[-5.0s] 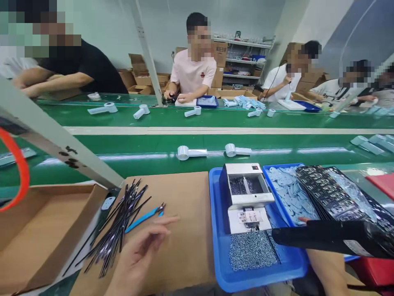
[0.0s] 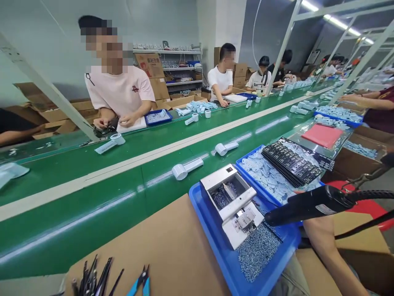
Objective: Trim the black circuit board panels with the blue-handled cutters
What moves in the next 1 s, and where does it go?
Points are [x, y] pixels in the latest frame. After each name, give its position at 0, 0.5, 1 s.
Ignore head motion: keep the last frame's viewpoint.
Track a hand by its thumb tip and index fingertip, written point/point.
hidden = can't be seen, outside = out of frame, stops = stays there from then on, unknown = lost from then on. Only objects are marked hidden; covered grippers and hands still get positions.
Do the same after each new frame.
right hand: [292, 201]/[297, 197] [293, 200]/[296, 205] [286, 264]/[273, 235]

